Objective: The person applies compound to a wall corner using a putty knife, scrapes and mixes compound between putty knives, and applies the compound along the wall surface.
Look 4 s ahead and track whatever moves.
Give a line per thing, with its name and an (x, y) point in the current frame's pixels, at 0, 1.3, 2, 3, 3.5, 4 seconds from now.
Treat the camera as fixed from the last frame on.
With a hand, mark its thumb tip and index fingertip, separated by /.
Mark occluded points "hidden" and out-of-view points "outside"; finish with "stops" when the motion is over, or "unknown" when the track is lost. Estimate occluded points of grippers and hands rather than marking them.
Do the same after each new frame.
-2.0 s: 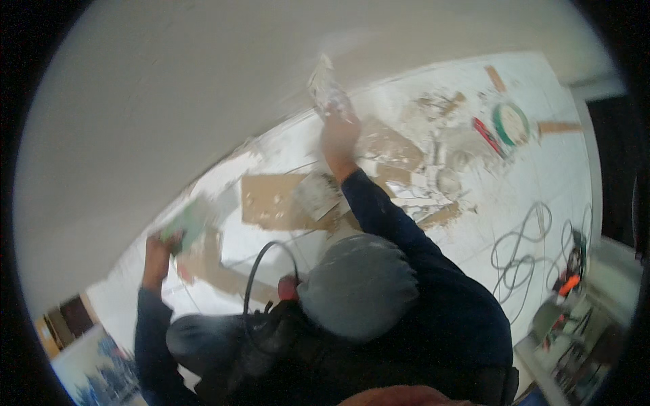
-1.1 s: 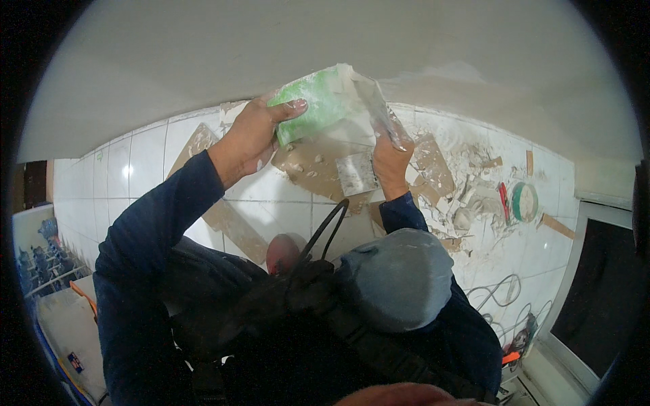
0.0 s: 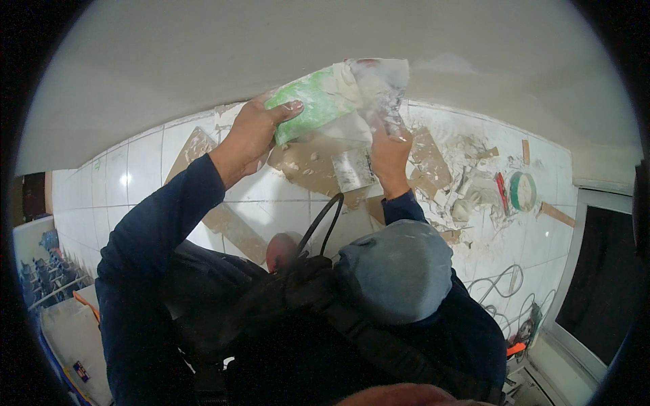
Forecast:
green plastic scraper: (313, 100) (378, 138) (282, 25) (283, 96) (279, 125) (206, 125)
wide metal putty knife: (383, 91) (436, 104) (361, 115) (393, 101) (348, 100) (391, 122)
left hand: (300, 105)/(302, 105) (321, 146)/(352, 148) (270, 62)/(261, 37) (247, 106)/(275, 102) (248, 113)/(261, 119) (178, 128)/(187, 119)
right hand: (371, 120)/(370, 119) (416, 109)/(406, 113) (388, 115)/(380, 99) (414, 115)/(409, 96) (371, 91)/(364, 89) (389, 142)/(386, 132)

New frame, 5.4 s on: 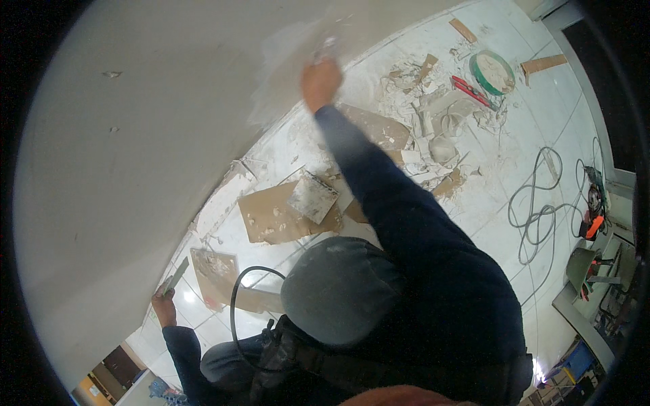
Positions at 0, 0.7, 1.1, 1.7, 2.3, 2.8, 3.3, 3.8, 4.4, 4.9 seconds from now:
green plastic scraper: (175, 277) (175, 273) (182, 281) (184, 272) (188, 279) (192, 277) (188, 286) (188, 272) (190, 282) (190, 288)
wide metal putty knife: (327, 49) (266, 106) (408, 23) (327, 90) (323, 84) (387, 52) (399, 35) (302, 119) (357, 51) (371, 60)
left hand: (171, 290)/(169, 278) (171, 291)/(169, 279) (176, 300)/(173, 287) (178, 287)/(177, 274) (179, 293)/(180, 280) (182, 297)/(183, 285) (180, 300)/(180, 287) (180, 289)/(180, 276) (183, 297)/(183, 284) (183, 303)/(183, 290)
right hand: (316, 68)/(327, 60) (264, 117)/(272, 105) (397, 28)/(398, 30) (328, 97)/(329, 88) (322, 84)/(327, 81) (364, 58)/(368, 56) (391, 44)/(393, 41) (307, 128)/(311, 111) (351, 59)/(357, 46) (369, 70)/(371, 67)

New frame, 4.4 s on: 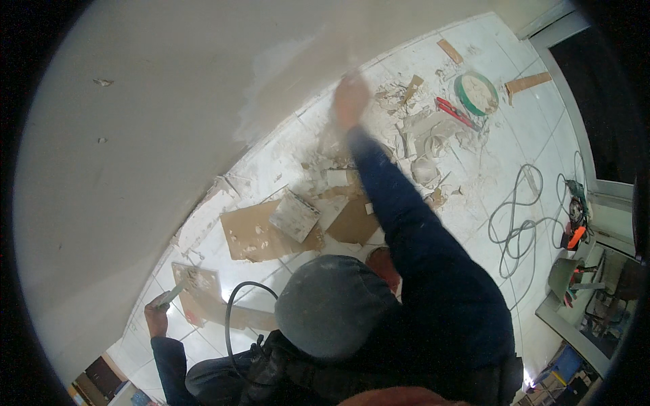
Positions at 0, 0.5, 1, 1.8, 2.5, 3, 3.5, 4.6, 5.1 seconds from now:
wide metal putty knife: (352, 71) (364, 81) (308, 115) (382, 77) (353, 87) (392, 67) (312, 110) (366, 69) (312, 120)
right hand: (346, 79)/(352, 67) (362, 91)/(363, 88) (303, 118)/(312, 107) (368, 85)/(368, 82) (356, 87)/(367, 81) (381, 67)/(382, 70) (311, 114)/(319, 101) (364, 74)/(367, 71) (318, 117)/(319, 118)

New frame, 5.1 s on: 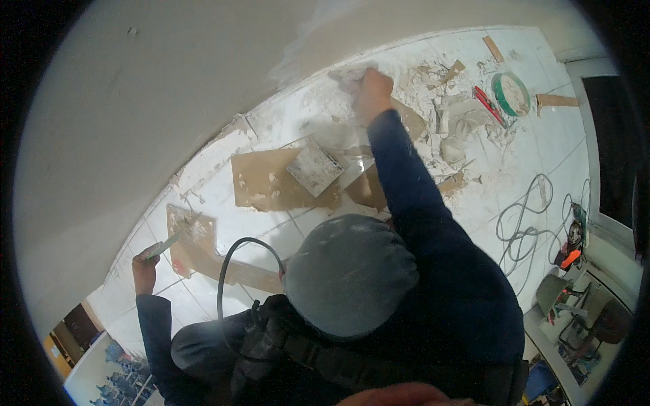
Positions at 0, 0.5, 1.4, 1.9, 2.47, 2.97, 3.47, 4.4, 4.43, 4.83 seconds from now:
wide metal putty knife: (350, 76) (382, 67) (354, 56) (418, 42) (390, 57) (386, 52) (343, 81) (383, 49) (373, 51) (347, 74)
right hand: (358, 74)/(358, 76) (393, 52)/(386, 54) (337, 64)/(347, 62) (404, 51)/(405, 53) (384, 68)/(387, 62) (382, 55)/(387, 49) (336, 99)/(341, 91) (378, 54)/(385, 48) (363, 56)/(372, 50) (336, 82)/(343, 71)

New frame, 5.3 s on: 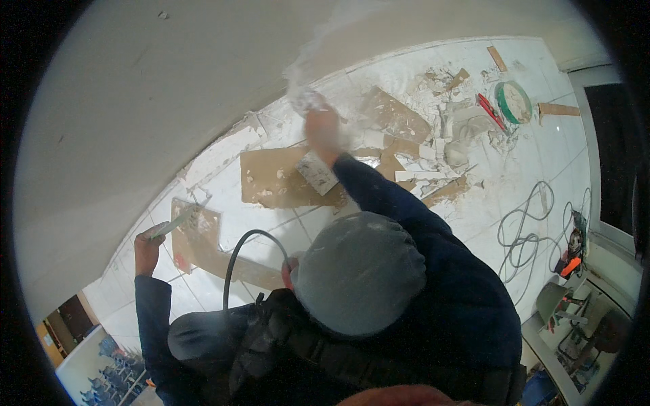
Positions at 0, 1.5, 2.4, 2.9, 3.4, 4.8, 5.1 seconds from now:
green plastic scraper: (169, 226) (194, 215) (203, 205) (204, 208) (206, 192) (265, 169) (390, 188)
wide metal putty knife: (306, 99) (314, 94) (359, 86) (331, 62) (498, 125) (518, 157) (500, 164)
left hand: (162, 236)/(166, 224) (182, 231)/(185, 217) (190, 220)/(195, 208) (189, 224)/(194, 211) (191, 206)/(196, 193) (244, 169)/(259, 155) (401, 167)/(412, 160)
right hand: (314, 111)/(318, 99) (312, 105)/(316, 89) (360, 92)/(360, 84) (326, 68)/(332, 64) (496, 131)/(493, 132) (514, 144)/(514, 141) (504, 152)/(503, 148)

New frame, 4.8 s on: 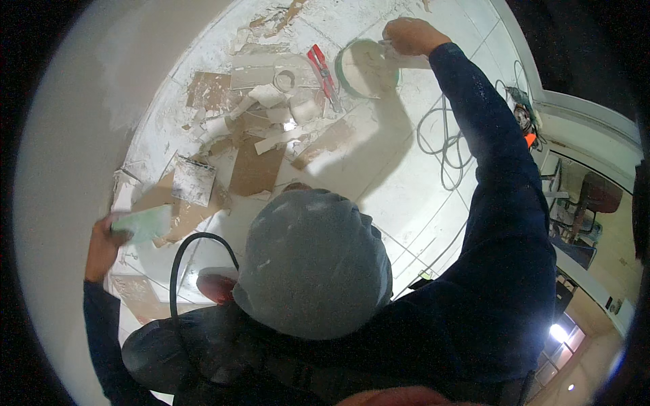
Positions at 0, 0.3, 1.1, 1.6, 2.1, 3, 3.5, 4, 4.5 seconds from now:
green plastic scraper: (142, 224) (244, 174) hidden hidden (136, 287) (147, 236) (141, 159) (104, 291) (106, 303)
wide metal putty knife: (402, 55) (385, 71) (385, 92) (389, 83) (187, 124) (235, 128) (160, 94) (157, 147) (114, 166)
left hand: (127, 237)/(131, 216) (242, 148)/(256, 130) (339, 127)/(342, 103) (323, 129)/(327, 107) (127, 286)/(124, 273) (144, 216)/(145, 200) (147, 157)/(142, 149) (97, 307)/(94, 288) (100, 326)/(92, 307)
right hand: (391, 43)/(390, 39) (384, 56)/(382, 52) (380, 78)/(383, 77) (398, 72)/(392, 72) (208, 128)/(198, 123) (245, 128)/(244, 103) (199, 91)/(192, 83) (165, 151)/(163, 146) (115, 174)/(117, 160)

